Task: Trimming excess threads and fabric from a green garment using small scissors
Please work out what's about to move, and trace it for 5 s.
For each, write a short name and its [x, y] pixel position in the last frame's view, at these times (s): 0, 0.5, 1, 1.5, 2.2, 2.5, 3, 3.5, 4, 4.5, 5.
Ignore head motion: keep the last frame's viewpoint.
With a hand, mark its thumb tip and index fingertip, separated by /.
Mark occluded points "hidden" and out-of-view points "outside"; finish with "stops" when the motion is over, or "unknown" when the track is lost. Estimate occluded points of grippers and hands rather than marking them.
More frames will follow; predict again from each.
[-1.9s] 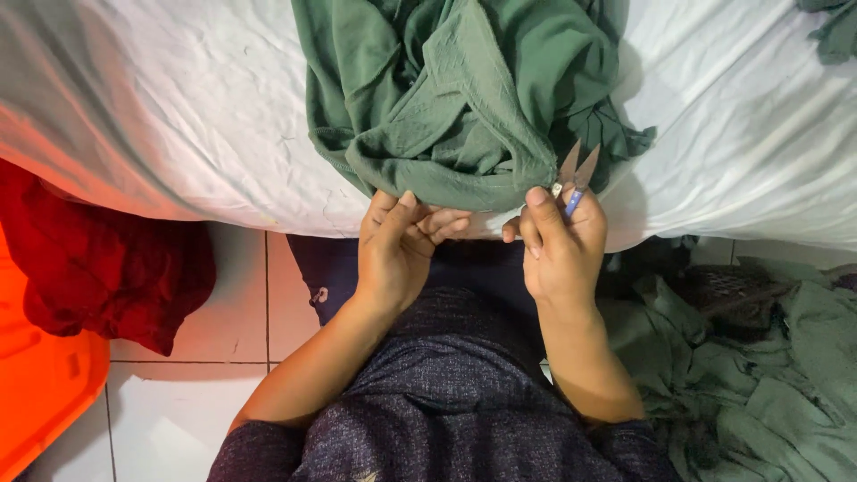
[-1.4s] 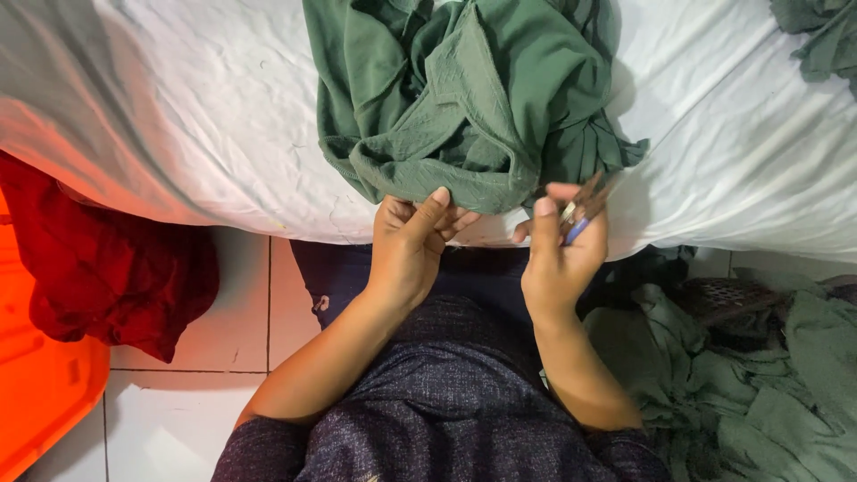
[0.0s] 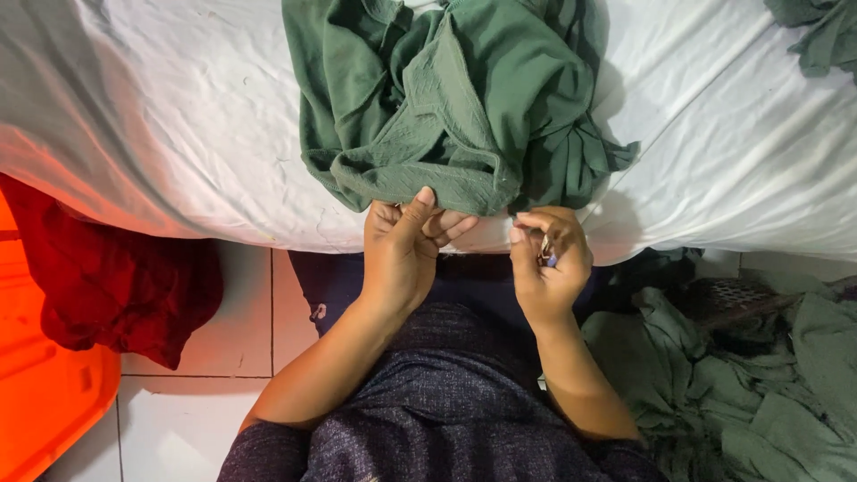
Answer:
green garment: [445, 96] [445, 87] [450, 85] [452, 71] [443, 61] [442, 57] [440, 58] [444, 75] [442, 70] stops
small blue-handled thread scissors: [549, 249] [553, 222] [550, 191] [545, 211] [527, 176] [516, 184] [530, 171] [523, 179] [525, 182] [490, 241] [481, 241]
left hand: [427, 195]/[419, 192] [431, 199]/[427, 191] [430, 206]/[428, 193] [422, 166]/[409, 185] [475, 163]/[474, 197] [471, 181]/[455, 147] [472, 156]/[466, 153] [472, 173]/[462, 162] [462, 167]/[460, 171] [461, 170]/[464, 166] [463, 177]/[463, 183]
right hand: [521, 223]/[524, 219] [538, 201]/[529, 208] [533, 170]/[523, 183] [503, 190]/[516, 177] [510, 153]/[504, 169] [502, 159]/[499, 171] [513, 157]/[506, 165] [489, 184]/[490, 190] [497, 182]/[494, 185] [501, 241]/[468, 244] [493, 235]/[463, 251]

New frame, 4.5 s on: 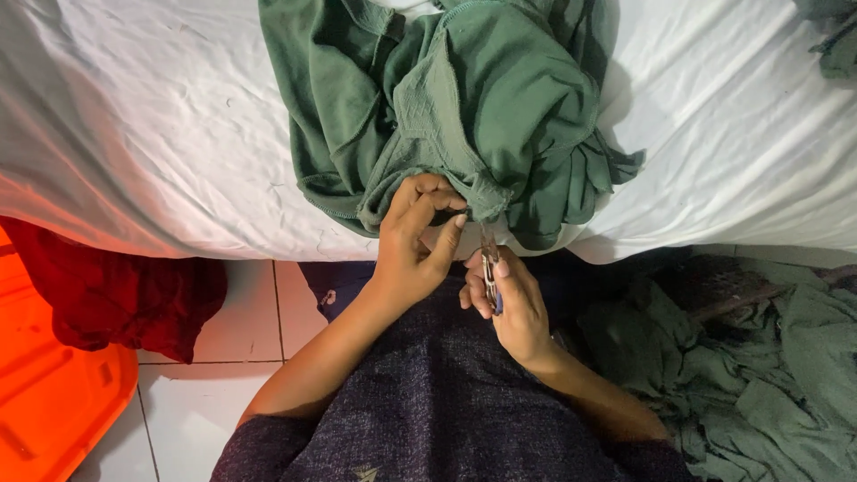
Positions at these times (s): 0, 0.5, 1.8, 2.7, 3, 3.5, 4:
small blue-handled thread scissors: [490, 265] [482, 264] [482, 262] [474, 247] [473, 247] [476, 249] [529, 228]
left hand: [460, 208]/[463, 204] [462, 211]/[462, 218] [459, 216]/[463, 212] [458, 212]/[460, 219] [457, 211]/[460, 218] [455, 215]/[456, 222] [444, 224]/[444, 229]
right hand: [502, 267]/[469, 267] [493, 259]/[463, 273] [492, 263]/[464, 274] [479, 245]/[462, 267] [478, 242]/[465, 265] [483, 250]/[462, 268] [497, 237]/[501, 226]

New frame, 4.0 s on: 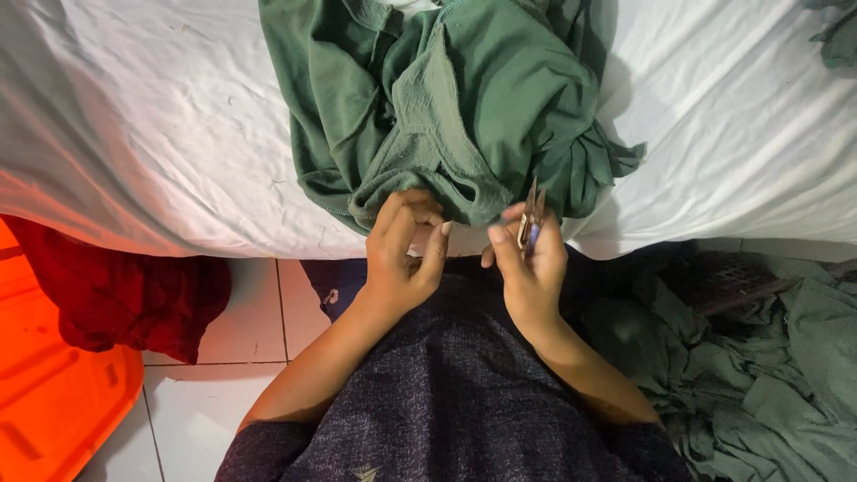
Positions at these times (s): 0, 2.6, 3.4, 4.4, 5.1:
small blue-handled thread scissors: [529, 221] [504, 169] [469, 224] [495, 198] [471, 205]
left hand: [443, 217]/[443, 222] outside [402, 191]/[400, 197] [416, 194]/[411, 190] [415, 227]/[411, 220]
right hand: [497, 230]/[501, 220] [464, 159]/[481, 159] [426, 205]/[443, 185] [467, 189]/[468, 186] [434, 210]/[439, 204]

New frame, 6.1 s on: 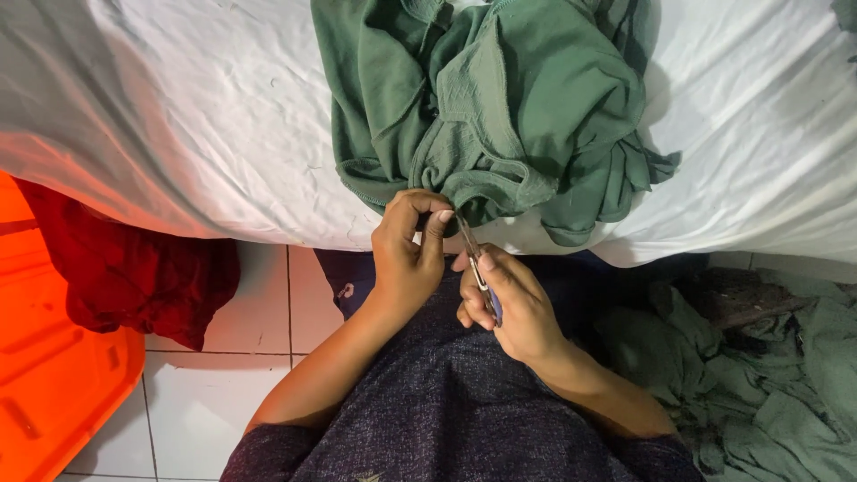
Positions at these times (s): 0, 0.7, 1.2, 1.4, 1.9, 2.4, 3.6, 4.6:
small blue-handled thread scissors: [477, 265] [467, 245] [467, 242] [466, 243] [470, 251] [469, 245] [518, 245] [544, 183]
left hand: [443, 205]/[447, 214] [445, 206]/[451, 223] [446, 207]/[449, 235] [444, 211]/[446, 238] [435, 216]/[441, 233] [436, 218]/[442, 239] [424, 229]/[431, 245] [460, 182]/[478, 175]
right hand: [486, 261]/[453, 263] [473, 235]/[448, 244] [470, 229]/[447, 242] [467, 228]/[445, 243] [477, 233]/[447, 244] [477, 233]/[447, 244] [529, 236]/[497, 235] [520, 181]/[515, 183]

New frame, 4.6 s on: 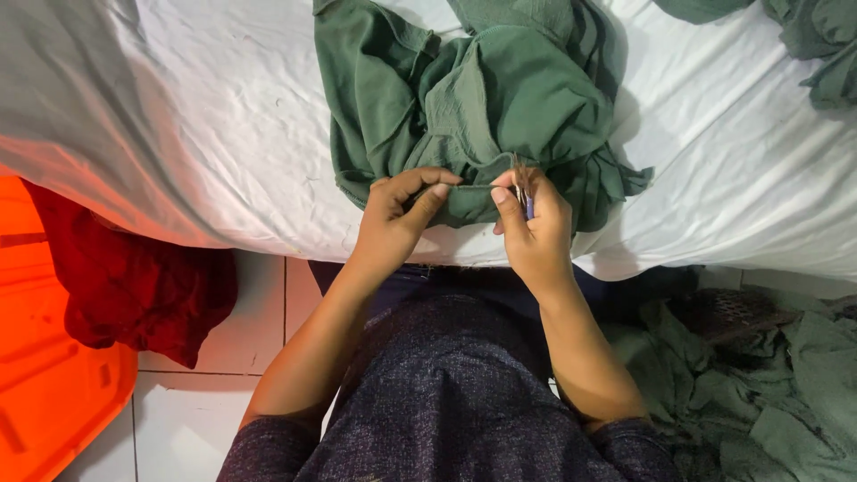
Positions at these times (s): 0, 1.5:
small blue-handled thread scissors: [522, 189] [533, 221]
left hand: [445, 188]/[462, 182] [436, 151]/[439, 169]

